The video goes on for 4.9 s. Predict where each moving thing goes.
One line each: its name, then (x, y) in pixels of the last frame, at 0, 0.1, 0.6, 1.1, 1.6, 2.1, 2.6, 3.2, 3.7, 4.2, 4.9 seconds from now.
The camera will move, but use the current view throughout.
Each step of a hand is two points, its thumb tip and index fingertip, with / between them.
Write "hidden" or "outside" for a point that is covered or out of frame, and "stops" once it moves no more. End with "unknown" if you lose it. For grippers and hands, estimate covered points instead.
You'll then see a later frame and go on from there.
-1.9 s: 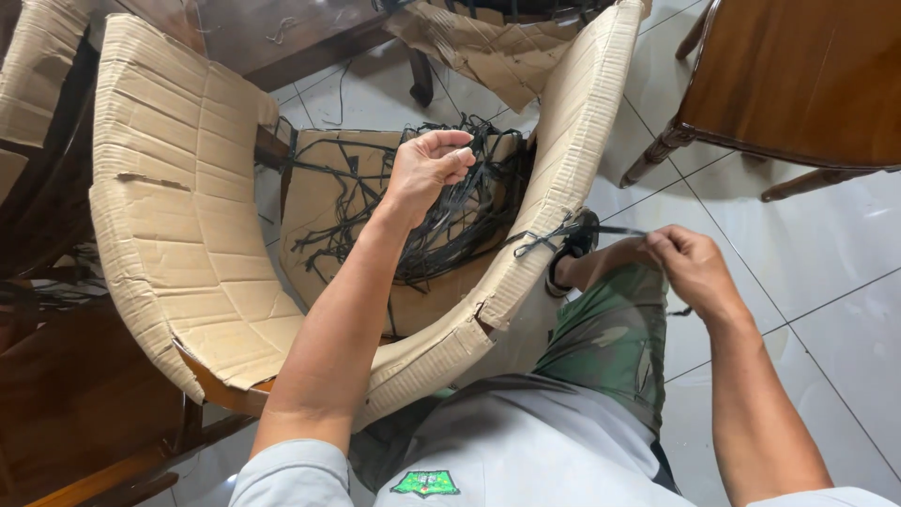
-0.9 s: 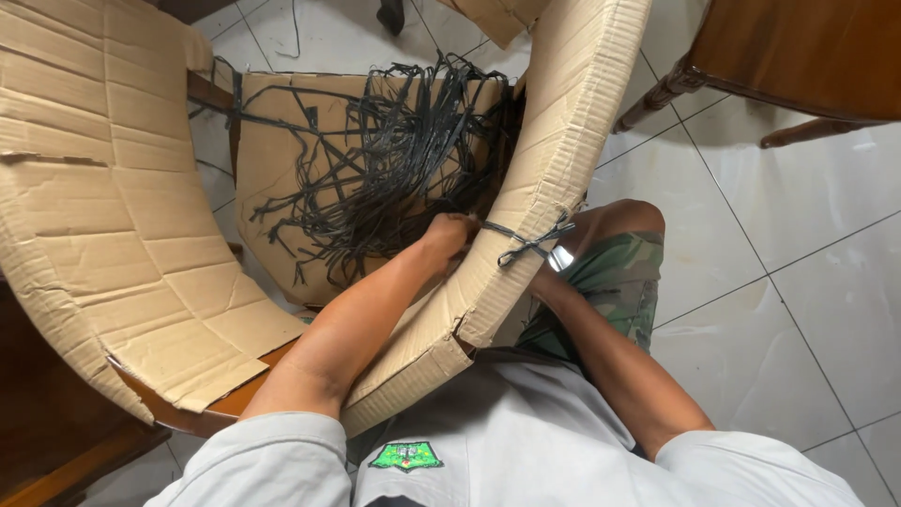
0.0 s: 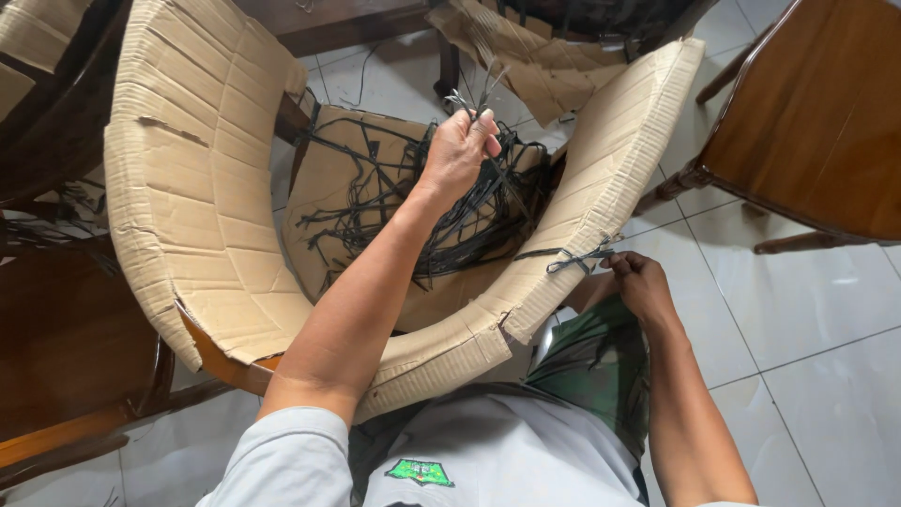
black plastic tying string: (496, 162) (496, 160) (505, 175) (529, 189) (627, 188) (604, 196) (595, 204) (598, 202) (602, 212) (594, 210) (611, 204)
left hand: (492, 111)/(499, 134) (490, 112)/(499, 134) (488, 113)/(496, 140) (533, 120)/(535, 142) (622, 182)/(629, 191) (613, 167)/(601, 210) (595, 195)/(605, 187) (595, 170)/(595, 159) (590, 199)/(583, 194) (568, 204)/(553, 209) (611, 224)/(622, 199)
right hand: (614, 258)/(603, 266) (613, 259)/(602, 266) (623, 249)/(608, 259) (686, 235)/(677, 257) (652, 186)/(648, 192) (616, 175)/(608, 169) (607, 205)/(608, 207) (605, 171)/(597, 177) (624, 199)/(625, 217) (638, 227)/(629, 243) (629, 190)/(627, 207)

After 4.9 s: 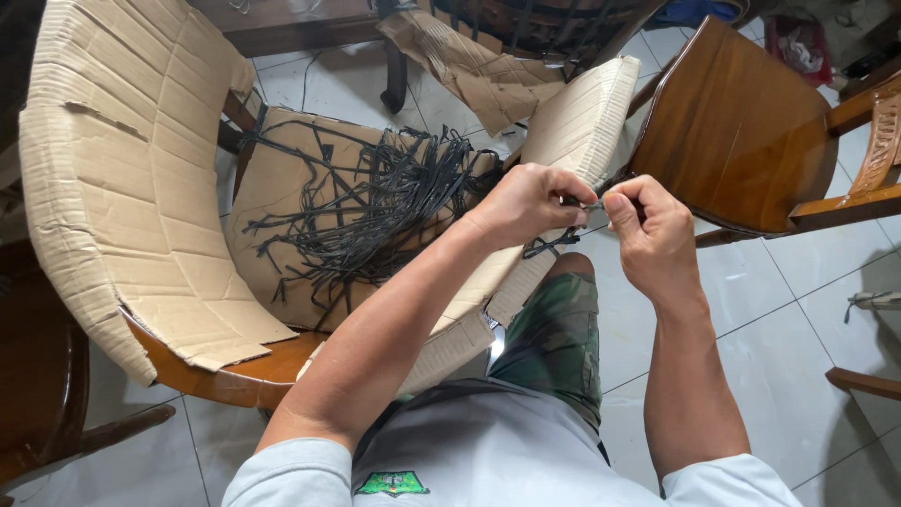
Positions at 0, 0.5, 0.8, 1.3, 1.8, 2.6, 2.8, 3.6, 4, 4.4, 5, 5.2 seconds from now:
black plastic tying string: (588, 206) (577, 201) (577, 205) (574, 207) (581, 212) (578, 195) (577, 200) (623, 208) (583, 203) (577, 202) (579, 208) (582, 211)
left hand: (587, 224)/(596, 202) (588, 196)/(585, 194) (588, 194)/(588, 189) (566, 198)/(578, 175) (573, 190)/(590, 182) (577, 186)/(583, 172) (577, 170)/(581, 158) (655, 213)/(656, 217) (586, 142)/(587, 152) (588, 188)/(581, 184) (590, 165)/(581, 196) (591, 197)/(584, 197)
right hand: (608, 192)/(604, 208) (588, 187)/(583, 190) (598, 196)/(596, 210) (595, 211)/(588, 224) (594, 180)/(582, 178) (633, 165)/(624, 147) (614, 180)/(608, 162) (589, 214)/(582, 225) (598, 212)/(586, 224) (607, 213)/(594, 222) (596, 215)/(585, 227) (615, 215)/(602, 226)

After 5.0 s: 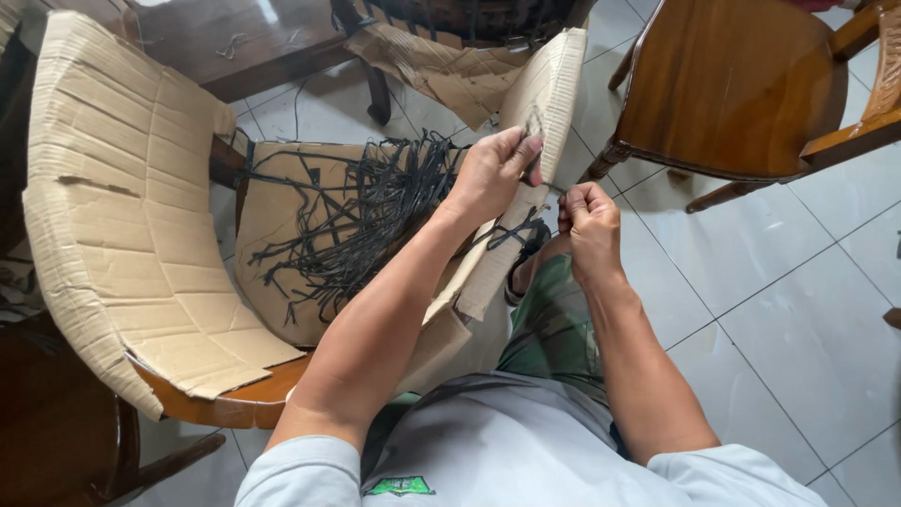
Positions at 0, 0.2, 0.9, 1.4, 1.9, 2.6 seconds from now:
left hand: (542, 139)/(541, 172) (554, 171)/(548, 172) (558, 167)/(549, 186) (547, 169)/(543, 192) (548, 175)/(549, 188) (535, 188)/(546, 172)
right hand: (572, 186)/(564, 201) (586, 184)/(577, 197) (546, 198)/(562, 174) (581, 168)/(576, 194) (597, 163)/(582, 186) (569, 206)/(562, 224)

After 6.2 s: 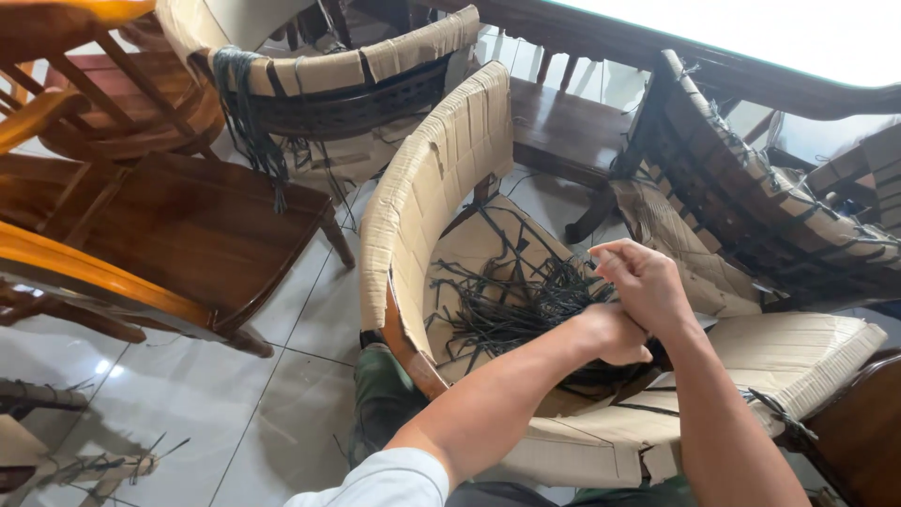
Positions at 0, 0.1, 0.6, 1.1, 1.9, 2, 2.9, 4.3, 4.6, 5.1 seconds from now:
black plastic tying string: hidden hidden hidden hidden hidden hidden hidden hidden (603, 270) (591, 197)
left hand: (657, 359)/(636, 345) (649, 354)/(628, 341) (633, 338)/(613, 315) (651, 312)/(629, 283) (695, 301)/(694, 313) (693, 290)/(687, 309) (683, 269)/(662, 301) (565, 200)/(550, 216) (562, 200)/(548, 214) (592, 218)/(593, 185)
right hand: (603, 259)/(595, 254) (610, 263)/(602, 263) (611, 265)/(608, 272) (614, 239)/(600, 250) (673, 227)/(621, 234) (667, 226)/(613, 242) (658, 230)/(640, 287) (605, 254)/(602, 254) (602, 285)/(604, 280) (601, 206)/(607, 223)

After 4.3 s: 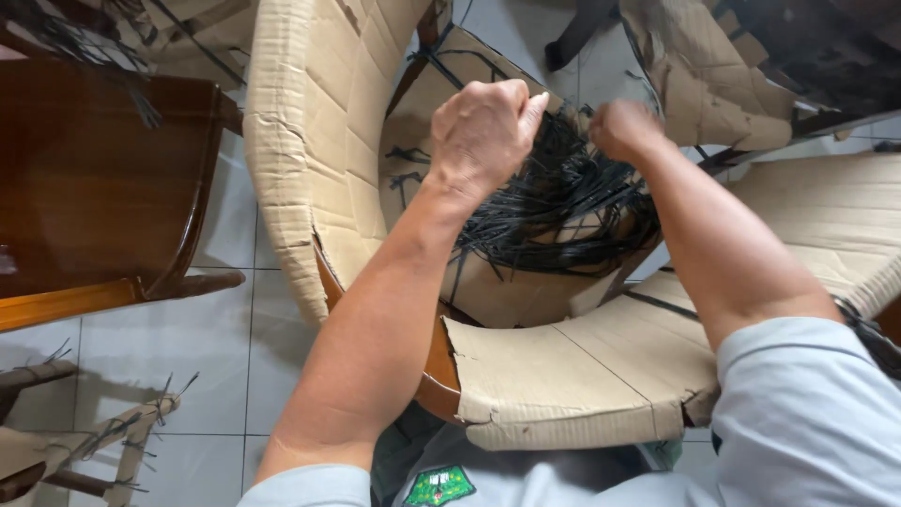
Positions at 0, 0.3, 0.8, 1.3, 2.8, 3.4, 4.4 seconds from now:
black plastic tying string: hidden (597, 146) (577, 88) (592, 18) (636, 101) (631, 79) (568, 103)
left hand: (537, 94)/(518, 123) (533, 95)/(514, 120) (582, 130)/(579, 64) (421, 18)/(440, 54) (556, 97)/(549, 137) (505, 65)/(510, 89) (506, 99)/(506, 127)
right hand: (599, 134)/(595, 132) (596, 168)/(598, 159) (594, 100)/(604, 124) outside/(745, 40) (811, 11)/(790, 21) (827, 16)/(805, 24) (614, 93)/(602, 108)

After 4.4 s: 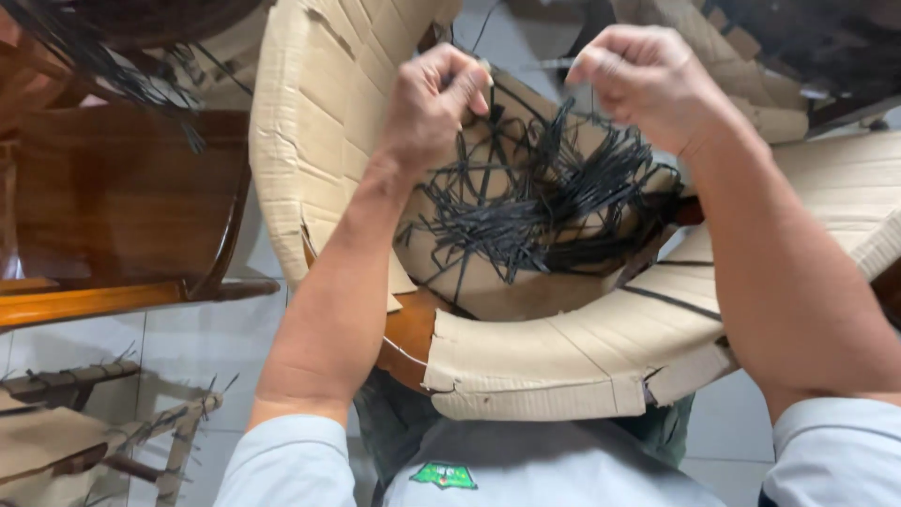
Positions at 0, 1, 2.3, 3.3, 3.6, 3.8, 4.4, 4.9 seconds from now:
black plastic tying string: (542, 65) (494, 265) (509, 305) (531, 239) (526, 237) (530, 235) (529, 297) (536, 281)
left hand: (484, 63)/(487, 89) (445, 329)/(445, 321) (504, 393)/(520, 395) (524, 281)/(513, 275) (523, 292)/(523, 284) (520, 304)/(522, 303) (534, 356)/(543, 373) (524, 319)/(534, 294)
right hand: (585, 53)/(577, 69) (509, 249)/(512, 240) (552, 279)/(556, 279) (550, 231)/(556, 237) (541, 231)/(554, 230) (546, 231)/(559, 230) (552, 274)/(565, 275) (561, 302)/(565, 309)

